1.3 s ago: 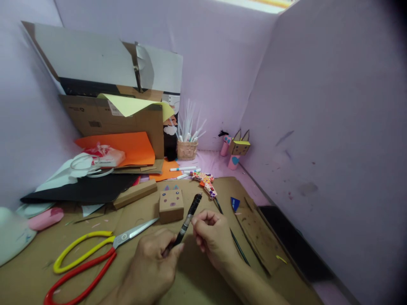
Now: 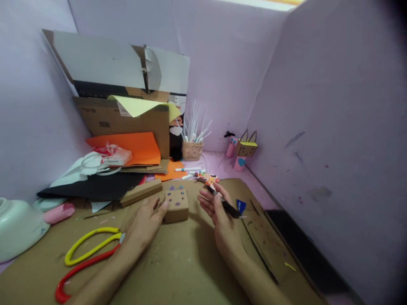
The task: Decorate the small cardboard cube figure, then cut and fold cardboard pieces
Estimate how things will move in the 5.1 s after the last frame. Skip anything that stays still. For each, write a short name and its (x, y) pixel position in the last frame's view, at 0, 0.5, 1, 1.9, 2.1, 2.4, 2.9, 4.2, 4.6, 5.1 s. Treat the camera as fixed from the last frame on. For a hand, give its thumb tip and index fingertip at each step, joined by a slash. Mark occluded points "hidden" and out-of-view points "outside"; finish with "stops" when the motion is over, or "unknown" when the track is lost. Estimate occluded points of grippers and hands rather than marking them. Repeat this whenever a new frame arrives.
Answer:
black pen: (223, 202) (213, 211) (245, 206) (243, 219) (243, 213) (240, 217) stops
small cardboard cube figure with colored ears: (176, 205) (180, 203) (186, 212) stops
left hand: (166, 201)/(162, 198) (180, 211)/(173, 199) (183, 220)/(179, 205) stops
right hand: (216, 194)/(213, 188) (205, 203)/(199, 199) (229, 197)/(223, 201) (211, 206)/(210, 215) (214, 203)/(215, 218) (209, 204)/(211, 218) (206, 207)/(207, 218) (205, 208)/(205, 219) (208, 206)/(209, 217) (209, 205)/(208, 218)

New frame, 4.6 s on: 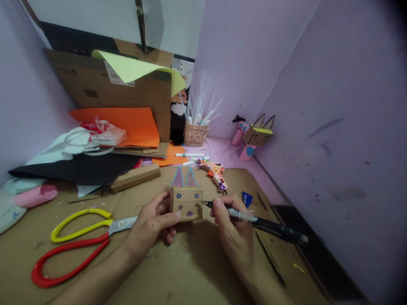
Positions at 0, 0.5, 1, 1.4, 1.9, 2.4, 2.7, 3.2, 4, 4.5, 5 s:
black pen: (256, 221) (256, 221) (234, 224) (231, 225) (231, 225) (231, 226) (230, 226) (253, 212) (224, 210) (240, 229) (235, 229)
small cardboard cube figure with colored ears: (187, 203) (187, 203) (187, 203) (187, 203) (187, 202) (187, 202) (187, 203) (185, 200) (182, 198) stops
right hand: (216, 200)/(214, 212) (216, 200)/(214, 213) (195, 203)/(194, 216) (194, 206)/(192, 216) (193, 207)/(192, 217) (192, 209)/(191, 218) (192, 208)/(191, 218) (226, 186)/(220, 182) (204, 196)/(205, 182) (202, 210)/(198, 210) (202, 211)/(199, 220)

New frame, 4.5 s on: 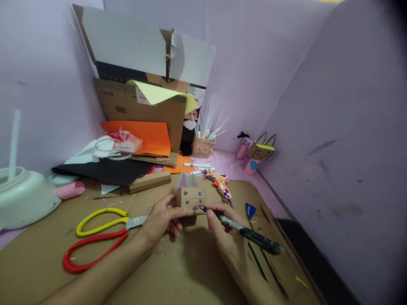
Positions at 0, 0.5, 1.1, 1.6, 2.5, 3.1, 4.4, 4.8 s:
right hand: (209, 211)/(205, 212) (209, 212)/(206, 220) (208, 214)/(204, 221) (206, 214)/(203, 222) (206, 214)/(204, 222) (209, 213)/(206, 220) stops

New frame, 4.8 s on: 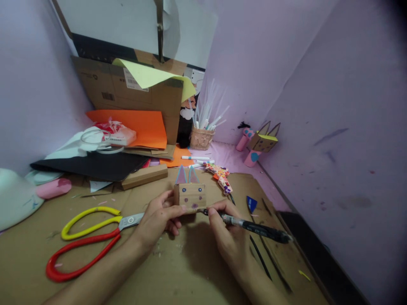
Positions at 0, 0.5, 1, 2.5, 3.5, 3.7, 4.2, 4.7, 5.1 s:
black pen: (245, 225) (243, 227) (240, 228) (223, 227) (254, 199) (267, 168) (241, 154) (245, 158) (230, 201)
small cardboard cube figure with colored ears: (191, 196) (191, 196) (191, 196) (187, 192) (220, 186) (241, 162) (226, 153) stops
left hand: (189, 208)/(182, 193) (189, 209)/(183, 193) (188, 209)/(182, 193) (185, 203)/(182, 188) (180, 216)/(176, 186) (179, 217)/(179, 192) (182, 218)/(182, 200) (185, 214)/(183, 201) (183, 218)/(185, 204)
right hand: (210, 208)/(209, 217) (209, 210)/(207, 219) (206, 213)/(203, 221) (211, 207)/(211, 205) (232, 198)/(245, 176) (245, 167)/(260, 154) (234, 146)/(234, 143) (236, 150)/(237, 147) (229, 195)/(220, 180)

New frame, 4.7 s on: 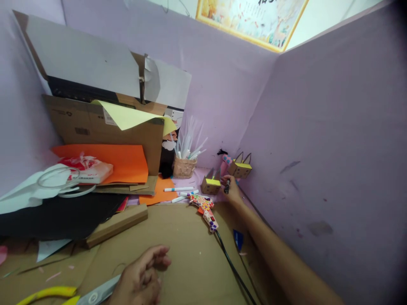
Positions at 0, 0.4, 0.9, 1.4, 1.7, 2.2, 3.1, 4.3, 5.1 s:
black pen: (227, 186) (217, 243) (196, 208) (172, 191) (169, 194) stops
long folded cardboard tube: (118, 225) (118, 225) (118, 225) (118, 225) (118, 225) (119, 226) (148, 260) (160, 258) (160, 253)
left hand: (167, 275)/(165, 251) (165, 283)/(168, 256) (163, 293)/(173, 269) outside/(175, 287) (134, 295)/(151, 278) (85, 248)/(76, 258) (135, 250)/(134, 238) (146, 271)/(140, 287) (136, 256)/(134, 270)
right hand: (219, 179)/(219, 175) (215, 237)/(205, 219) (205, 213)/(205, 211) (180, 185)/(182, 181) (169, 191)/(171, 189) (138, 214)/(140, 218) (170, 269)/(166, 265) (177, 262)/(172, 266) (178, 253)/(176, 280)

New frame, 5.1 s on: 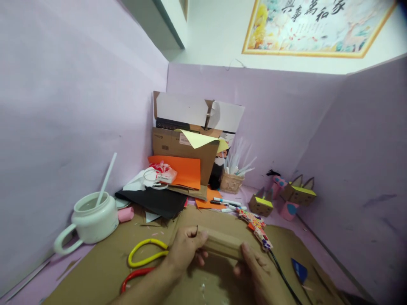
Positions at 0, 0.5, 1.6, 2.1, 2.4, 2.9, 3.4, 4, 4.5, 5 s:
long folded cardboard tube: (221, 243) (195, 215) (194, 209) stops
large orange paper sheet: (182, 170) (182, 170) (182, 170) (186, 167) (185, 163) (182, 163) (182, 162) (183, 163) (184, 165) (190, 173)
flat creased cardboard piece: hidden hidden hidden hidden (192, 181) (185, 182) (194, 179) (199, 181) (211, 183) (230, 209)
left hand: (213, 231)/(207, 243) (180, 215)/(180, 213) (186, 178)/(184, 177) (195, 187)/(193, 181) (181, 167)/(179, 168) (174, 165)/(171, 168) (174, 166)/(171, 169) (174, 167)/(171, 170) (182, 175)/(178, 176) (203, 198)/(202, 194)
right hand: (241, 243)/(237, 267) (232, 216)/(230, 215) (204, 168)/(204, 168) unknown

